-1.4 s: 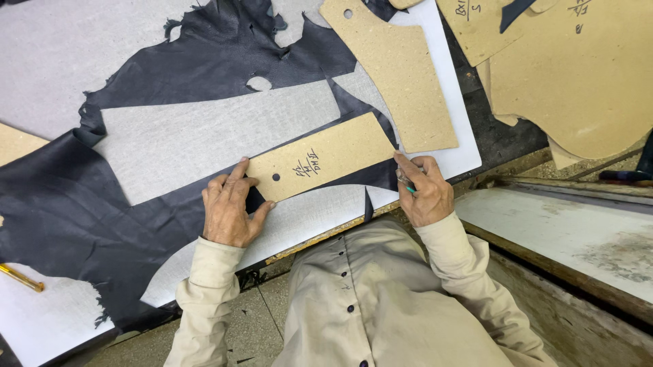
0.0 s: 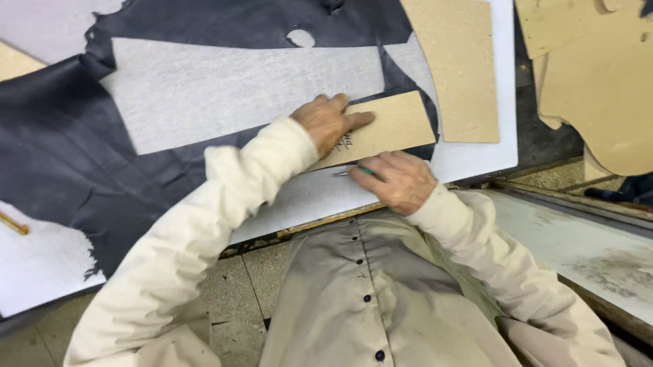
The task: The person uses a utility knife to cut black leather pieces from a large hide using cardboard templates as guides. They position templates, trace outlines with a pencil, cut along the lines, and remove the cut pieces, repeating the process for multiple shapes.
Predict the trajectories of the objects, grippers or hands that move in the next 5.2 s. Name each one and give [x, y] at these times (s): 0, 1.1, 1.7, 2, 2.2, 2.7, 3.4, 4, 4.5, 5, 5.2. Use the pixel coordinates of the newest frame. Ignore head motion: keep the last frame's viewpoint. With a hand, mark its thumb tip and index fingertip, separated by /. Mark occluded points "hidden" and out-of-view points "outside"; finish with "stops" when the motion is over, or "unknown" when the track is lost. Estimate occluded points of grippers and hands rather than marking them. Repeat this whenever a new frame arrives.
green-handled utility knife: [362, 170] [379, 122] [444, 97] [468, 96] [389, 175] [408, 197] [429, 220] [428, 201] [471, 146] [332, 203] [360, 205]
rectangular cardboard template: [365, 129] [343, 125] [344, 125] [355, 121] [349, 125] [343, 132] [320, 148] [365, 173] [427, 109] [380, 57] [380, 57]
large black leather hide: [87, 163] [87, 163] [87, 163] [87, 163] [87, 163] [87, 163] [87, 163] [87, 163] [86, 183] [112, 167] [142, 177]
left hand: [342, 131]/[376, 115] [367, 168]/[367, 134] [397, 221]/[369, 152] [390, 214]/[368, 147] [332, 143]/[348, 117] [384, 122]/[379, 84] [369, 168]/[367, 128] [371, 164]/[365, 154] [246, 201]/[235, 184] [247, 191]/[245, 184] [228, 186]/[215, 165]
right hand: [373, 179]/[357, 168] [387, 130]/[379, 117] [391, 108]/[377, 95] [470, 104]/[470, 94] [383, 173]/[384, 154] [301, 164]/[299, 153] [410, 203]/[422, 190] [407, 186]/[411, 168] [461, 105]/[456, 104] [313, 191]/[306, 178] [338, 191]/[337, 172]

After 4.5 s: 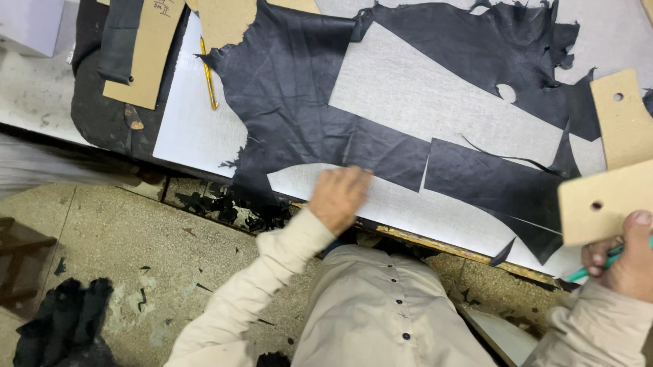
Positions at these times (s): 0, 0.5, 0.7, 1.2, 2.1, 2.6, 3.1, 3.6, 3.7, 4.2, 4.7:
green-handled utility knife: [595, 266] [440, 235] [462, 252] [476, 226] [457, 196] [484, 208] [464, 228] [442, 228] [440, 226] [506, 239] [596, 247]
rectangular cardboard template: [612, 202] [599, 140] stops
large black leather hide: [296, 102] [324, 105] [352, 124] [384, 146] [379, 134] [370, 133] [372, 136] [366, 137] [359, 138] [356, 142] [355, 124]
rectangular black leather piece: [494, 183] [494, 183] [494, 183] [494, 183] [494, 183] [494, 183] [494, 183] [494, 183] [494, 183] [503, 192] [501, 204]
left hand: [364, 190]/[368, 172] [373, 182]/[374, 177] [372, 168]/[374, 147] [370, 88]/[348, 89] [317, 133]/[300, 96] [409, 239]/[426, 179] [311, 97]/[289, 61] [298, 76]/[289, 54] [297, 72]/[295, 52] [310, 100]/[302, 56] [345, 187]/[359, 176]
right hand: [607, 225]/[599, 222] [431, 215]/[423, 203] [452, 228]/[452, 214] [457, 204]/[469, 210] [428, 189]/[448, 179] [460, 191]/[479, 183] [446, 212]/[468, 201] [425, 212]/[447, 199] [424, 211]/[446, 198] [487, 218]/[516, 213] [573, 235]/[582, 243]

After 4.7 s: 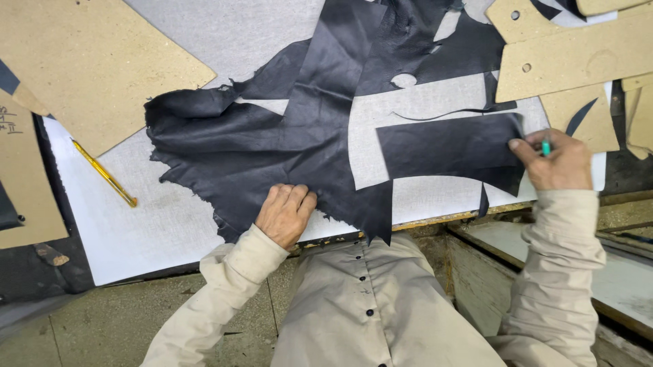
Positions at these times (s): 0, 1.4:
green-handled utility knife: [545, 148] [459, 195]
large black leather hide: [281, 148] [296, 172]
rectangular black leather piece: [451, 148] [548, 144]
left hand: [304, 207]/[312, 191] [297, 183]/[273, 146]
right hand: [522, 147]/[532, 149] [435, 180]/[455, 170]

